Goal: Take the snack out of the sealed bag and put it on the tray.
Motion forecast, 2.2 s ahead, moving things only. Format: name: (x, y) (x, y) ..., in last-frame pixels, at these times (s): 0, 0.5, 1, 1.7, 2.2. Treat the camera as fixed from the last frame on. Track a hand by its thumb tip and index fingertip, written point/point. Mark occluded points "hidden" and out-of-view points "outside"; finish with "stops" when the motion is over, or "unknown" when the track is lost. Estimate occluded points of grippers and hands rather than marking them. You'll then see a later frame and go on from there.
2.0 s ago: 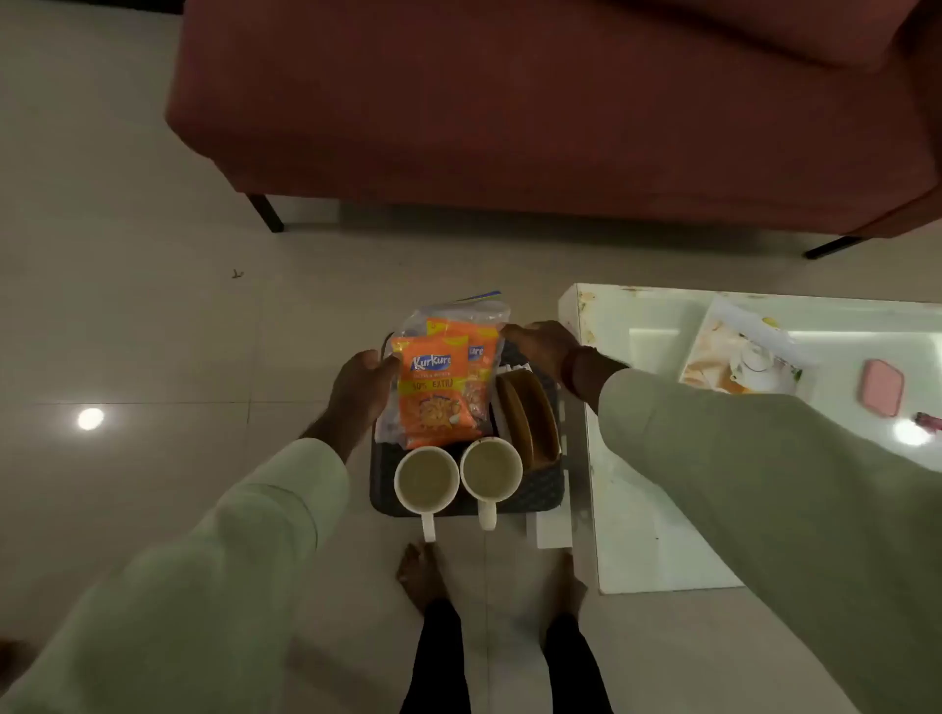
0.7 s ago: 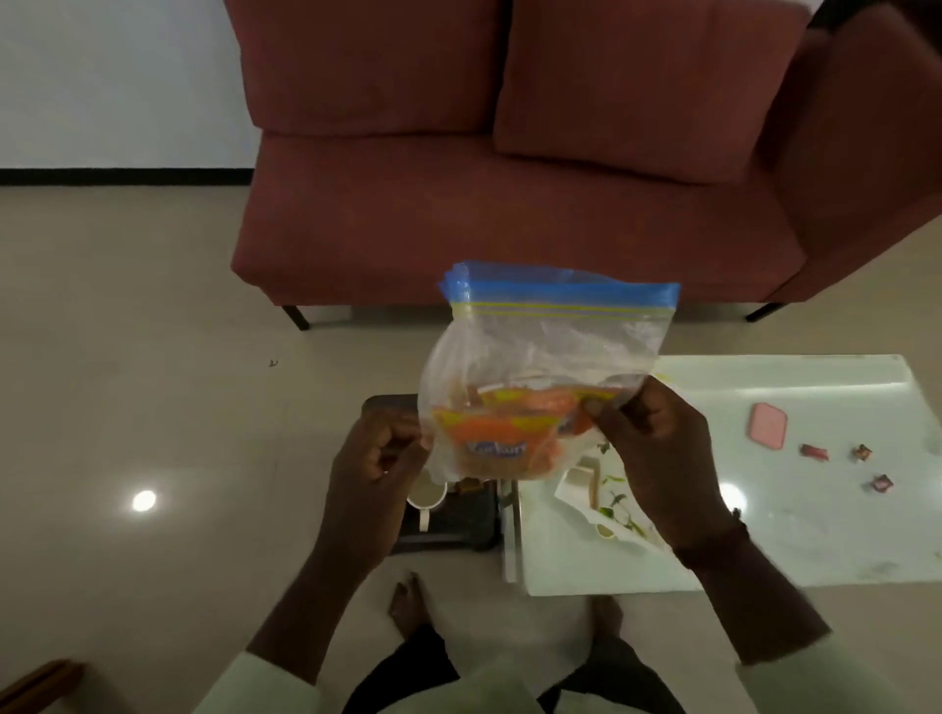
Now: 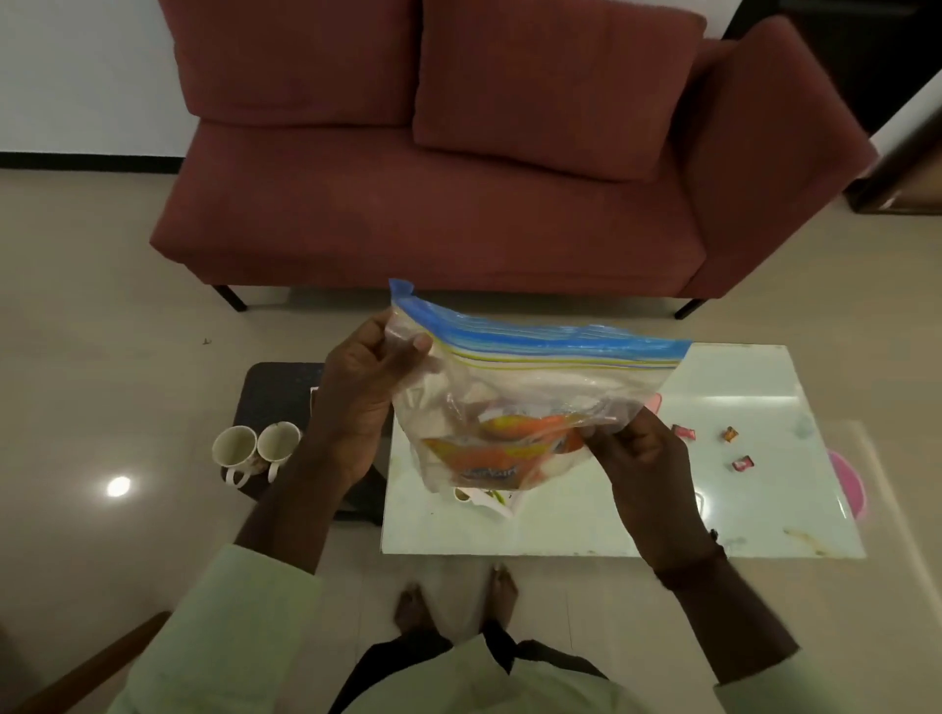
clear zip bag with blue seal: (523, 395) (521, 420) (484, 438) (517, 459) (503, 445)
left hand: (434, 338)/(428, 319) (484, 377)/(496, 361) (454, 373)/(438, 337) (506, 423)/(508, 430) (467, 415)/(464, 426)
right hand: (584, 421)/(576, 401) (667, 429)/(688, 375) (526, 431)/(516, 425) (522, 437)/(503, 429) (537, 400)/(527, 404)

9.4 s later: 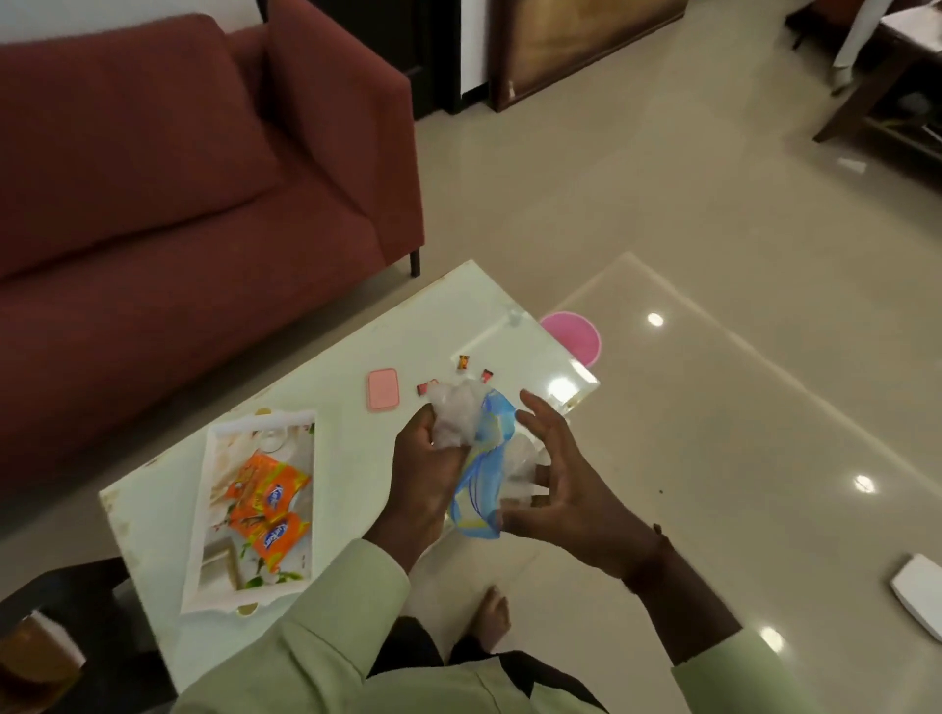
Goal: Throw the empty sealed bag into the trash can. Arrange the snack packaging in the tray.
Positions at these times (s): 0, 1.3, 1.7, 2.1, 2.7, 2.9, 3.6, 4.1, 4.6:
clear zip bag with blue seal: (480, 453) (625, 319) (626, 310) (591, 327) (560, 347) (560, 347) (560, 347) (560, 347) hidden
left hand: (489, 423)/(479, 401) (641, 295)/(642, 281) (645, 285)/(641, 271) (600, 304)/(595, 298) (564, 332)/(560, 327) (564, 333)/(561, 328) (602, 305)/(583, 278) (588, 300)/(559, 275) (550, 339)/(510, 320)
right hand: (491, 517)/(511, 404) (649, 295)/(647, 267) (657, 287)/(654, 279) (611, 303)/(607, 293) (590, 337)/(580, 325) (592, 333)/(584, 322) (622, 292)/(625, 264) (636, 271)/(640, 234) (605, 300)/(595, 258)

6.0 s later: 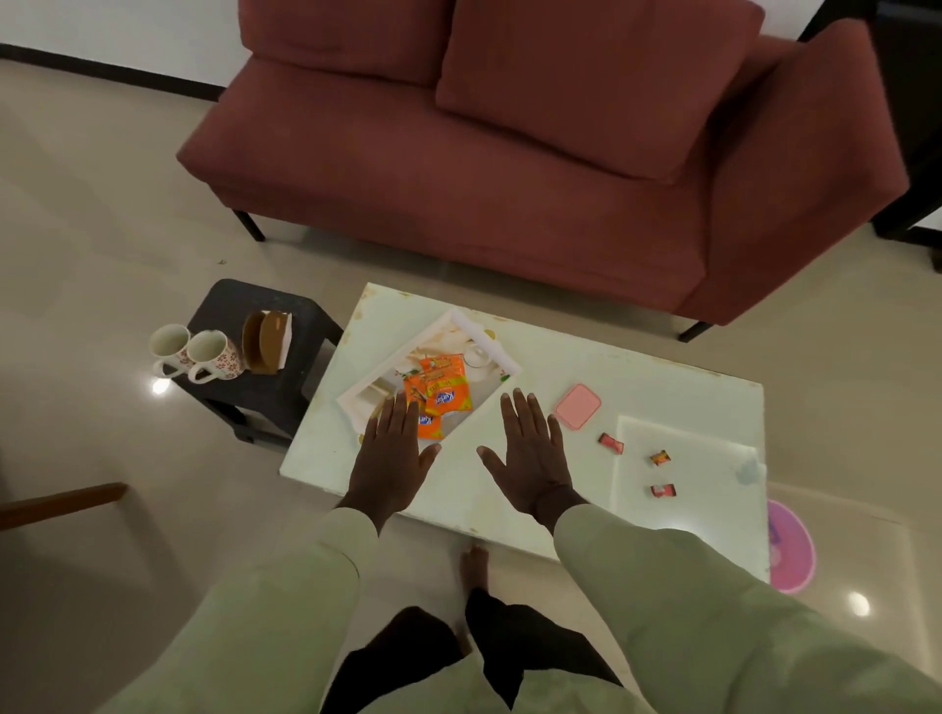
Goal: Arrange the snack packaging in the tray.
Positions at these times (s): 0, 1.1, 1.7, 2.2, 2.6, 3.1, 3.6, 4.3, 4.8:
orange Kurkure snack packet: (443, 383) (444, 382) (455, 364) (457, 329) stops
orange Kurkure snack packet: hidden hidden (439, 362) (439, 362) (439, 362) (445, 363) (447, 364) (478, 347) (477, 344)
left hand: (437, 445)/(411, 402) (416, 363)/(415, 360) (429, 364)/(428, 369) (447, 343)/(436, 346) (434, 341)/(436, 342) (427, 361)/(430, 367) (424, 378)/(424, 382) (474, 387)/(475, 386) (423, 378)/(427, 376)
right hand: (484, 444)/(509, 396) (442, 393)/(446, 410) (473, 355)/(468, 357) (469, 304)/(471, 304) (465, 304)/(469, 305) (460, 397)/(458, 397) (458, 399)/(463, 390) (504, 335)/(503, 332) (453, 396)/(460, 393)

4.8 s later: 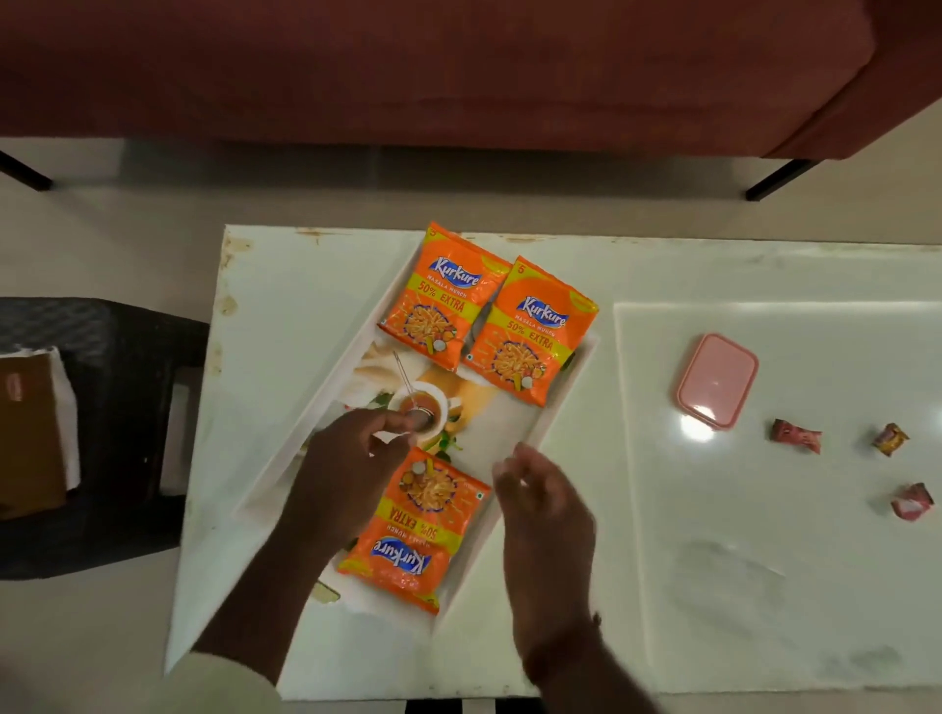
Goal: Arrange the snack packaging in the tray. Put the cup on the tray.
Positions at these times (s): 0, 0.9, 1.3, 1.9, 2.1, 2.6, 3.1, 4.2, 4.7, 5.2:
orange Kurkure snack packet: (417, 527) (414, 535) (436, 430) (449, 370) (453, 369) stops
left hand: (412, 434)/(420, 426) (402, 449)/(404, 459) (389, 477)/(405, 486) (459, 434)/(474, 450) (461, 428)/(469, 450) (382, 513)/(342, 438) outside/(154, 650) outside outside outside
right hand: (496, 469)/(507, 451) (413, 576)/(401, 595) (490, 377)/(485, 386) (457, 298)/(453, 304) (462, 300)/(463, 297) (486, 457)/(539, 364) outside/(647, 615) outside outside outside

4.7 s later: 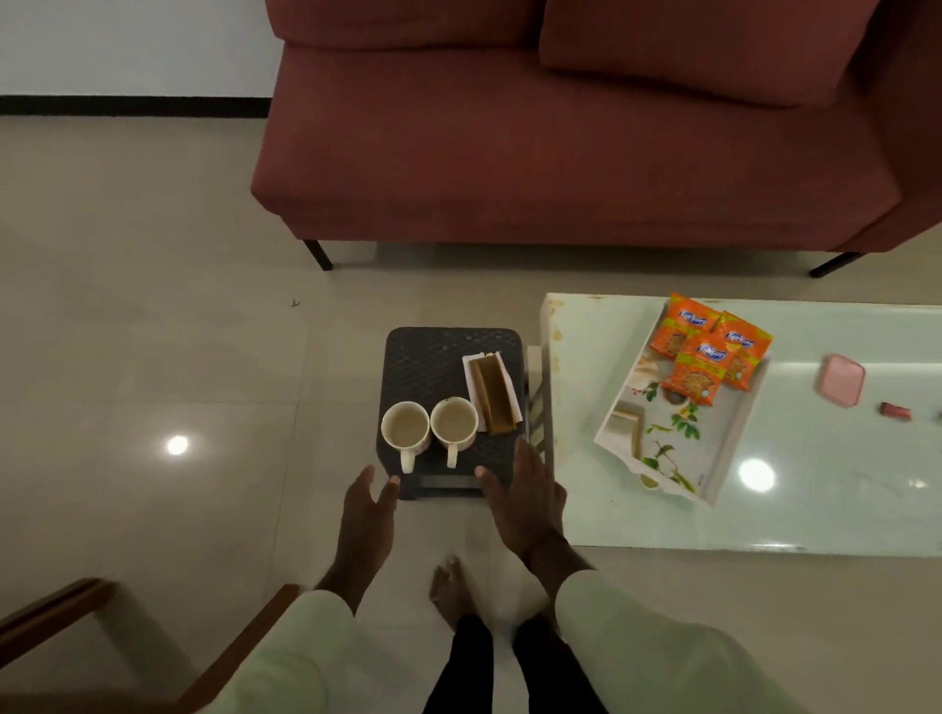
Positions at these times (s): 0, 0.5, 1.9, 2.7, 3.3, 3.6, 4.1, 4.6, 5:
white floral mug: (406, 428) (405, 427) (579, 411) (670, 379) (668, 377) stops
white floral mug: (455, 423) (456, 422) (652, 427) (732, 412) (726, 411) stops
left hand: (394, 477)/(369, 467) (417, 456)/(415, 461) (569, 448)/(581, 462) (660, 404)/(670, 416) (656, 401)/(670, 412) (653, 402)/(662, 411) (649, 403)/(641, 393) (521, 399)/(515, 389) (464, 377)/(479, 345)
right hand: (478, 467)/(520, 435) (439, 455)/(441, 463) (655, 456)/(641, 483) (726, 438)/(723, 445) (720, 438)/(715, 445) (715, 437)/(695, 438) (734, 442)/(738, 450) (595, 420)/(619, 413) (488, 413)/(532, 387)

